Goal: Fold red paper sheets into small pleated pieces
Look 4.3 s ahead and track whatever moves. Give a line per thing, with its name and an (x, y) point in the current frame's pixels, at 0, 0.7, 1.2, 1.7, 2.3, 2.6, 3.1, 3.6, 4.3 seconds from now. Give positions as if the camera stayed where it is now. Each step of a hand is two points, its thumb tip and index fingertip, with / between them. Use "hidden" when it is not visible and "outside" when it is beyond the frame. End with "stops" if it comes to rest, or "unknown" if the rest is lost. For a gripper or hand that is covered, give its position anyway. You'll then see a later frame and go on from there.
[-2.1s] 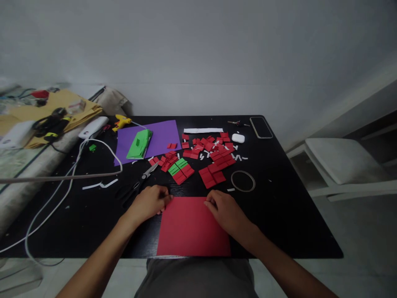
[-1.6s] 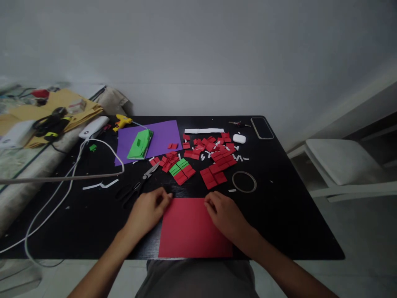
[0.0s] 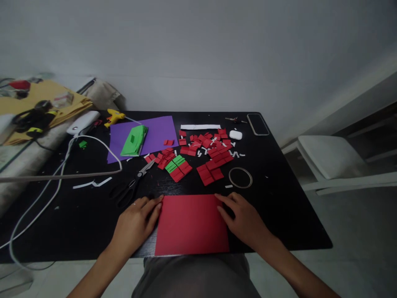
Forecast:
red paper sheet: (192, 224) (193, 225) (192, 226) (187, 225) (197, 226) (204, 220) (185, 201) (191, 195) (196, 206)
left hand: (159, 206)/(162, 198) (184, 204)/(182, 192) (188, 203)/(181, 208) (176, 194)/(183, 197) (188, 187)/(195, 183) (192, 180)/(201, 174) (197, 149)/(192, 157) (196, 160)/(193, 165) (200, 156)/(196, 164)
right hand: (221, 206)/(214, 195) (218, 226)/(211, 210) (218, 209)/(216, 191) (215, 186)/(212, 183) (207, 182)/(206, 182) (209, 176)/(211, 175) (208, 156)/(204, 155) (203, 160)/(201, 163) (203, 157)/(203, 161)

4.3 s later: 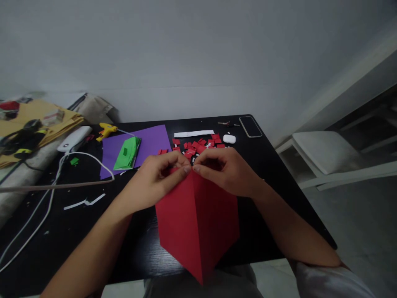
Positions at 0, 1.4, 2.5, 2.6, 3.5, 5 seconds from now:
red paper sheet: (189, 221) (181, 227) (183, 230) (183, 231) (175, 231) (171, 223)
left hand: (190, 167)/(188, 175) (183, 182)/(185, 184) (182, 218)/(178, 194) (182, 218)/(177, 194) (179, 218)/(174, 193) (183, 235)/(176, 206)
right hand: (194, 167)/(194, 172) (201, 185)/(199, 170) (202, 211)/(201, 188) (202, 211)/(200, 188) (204, 211)/(203, 187) (206, 224)/(204, 198)

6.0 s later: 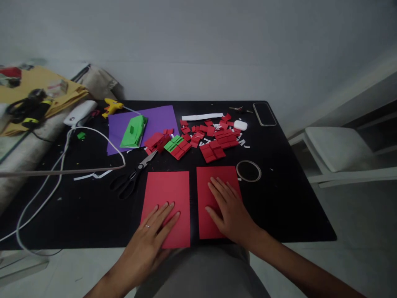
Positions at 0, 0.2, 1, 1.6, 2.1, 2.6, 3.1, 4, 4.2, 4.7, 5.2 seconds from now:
red paper sheet: (166, 204) (170, 204) (198, 195) (203, 189) (205, 195) (206, 194) (207, 195) (215, 202) stops
red paper half sheet: (218, 201) (235, 200) stops
left hand: (170, 241)/(180, 214) (162, 237)/(175, 222) (193, 182)/(193, 183) (202, 171)/(197, 173) (200, 173)/(198, 162) (198, 173)/(198, 166) (198, 174)/(198, 167) (198, 175)/(201, 170) (198, 176)/(201, 172) stops
right hand: (210, 205)/(207, 181) (210, 201)/(205, 185) (203, 197)/(197, 176) (207, 174)/(209, 162) (208, 172)/(208, 168) (207, 174)/(207, 167) (207, 174)/(207, 168) (208, 175)/(209, 167) stops

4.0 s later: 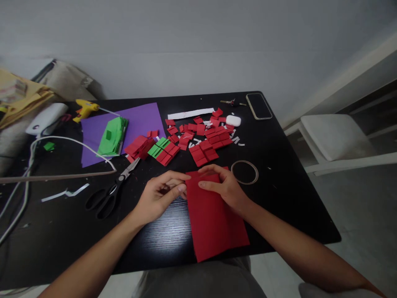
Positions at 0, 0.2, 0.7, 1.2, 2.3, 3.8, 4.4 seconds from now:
left hand: (186, 186)/(190, 180) (187, 187)/(190, 181) (187, 188)/(189, 182) (187, 189)/(188, 183) (188, 190)/(188, 184) (188, 190)/(188, 184) (191, 196)/(192, 191)
right hand: (198, 184)/(199, 174) (198, 183)/(201, 171) (199, 183)/(202, 172) (199, 182)/(202, 172) (198, 182)/(201, 174) (198, 184)/(201, 174) (195, 193)/(199, 186)

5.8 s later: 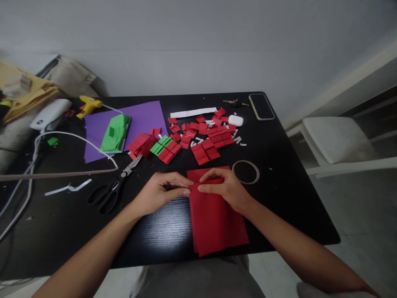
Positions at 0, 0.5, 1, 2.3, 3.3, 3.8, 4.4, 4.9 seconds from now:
red paper sheet: (210, 216) (210, 215) (208, 215) (215, 212) (209, 228) (211, 230) (214, 230) (216, 231)
left hand: (192, 192)/(193, 187) (191, 191)/(192, 187) (192, 191)/(193, 180) (183, 172)/(185, 179) (200, 187)/(192, 193) (201, 190)/(192, 196) (196, 189)/(192, 187) (193, 189)/(194, 183)
right hand: (197, 188)/(201, 182) (196, 188)/(200, 183) (197, 186)/(200, 179) (192, 192)/(192, 177) (197, 184)/(198, 176) stops

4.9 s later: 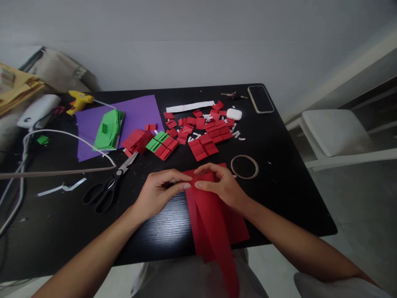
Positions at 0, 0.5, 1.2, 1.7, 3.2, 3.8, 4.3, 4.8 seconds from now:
red paper sheet: (215, 227) (216, 227) (216, 227) (215, 228) (207, 208) (208, 221) (186, 197) (175, 205)
left hand: (191, 185)/(192, 180) (191, 186)/(193, 181) (191, 187)/(194, 183) (192, 184)/(186, 192) (180, 171)/(177, 180) (188, 175)/(184, 184) (165, 179)/(166, 179) (189, 189)/(180, 191)
right hand: (194, 184)/(195, 175) (193, 184)/(196, 177) (193, 185)/(196, 178) (193, 185)/(195, 178) (198, 172)/(198, 176) (188, 190)/(193, 196) (203, 188)/(206, 187) (198, 178)/(202, 167)

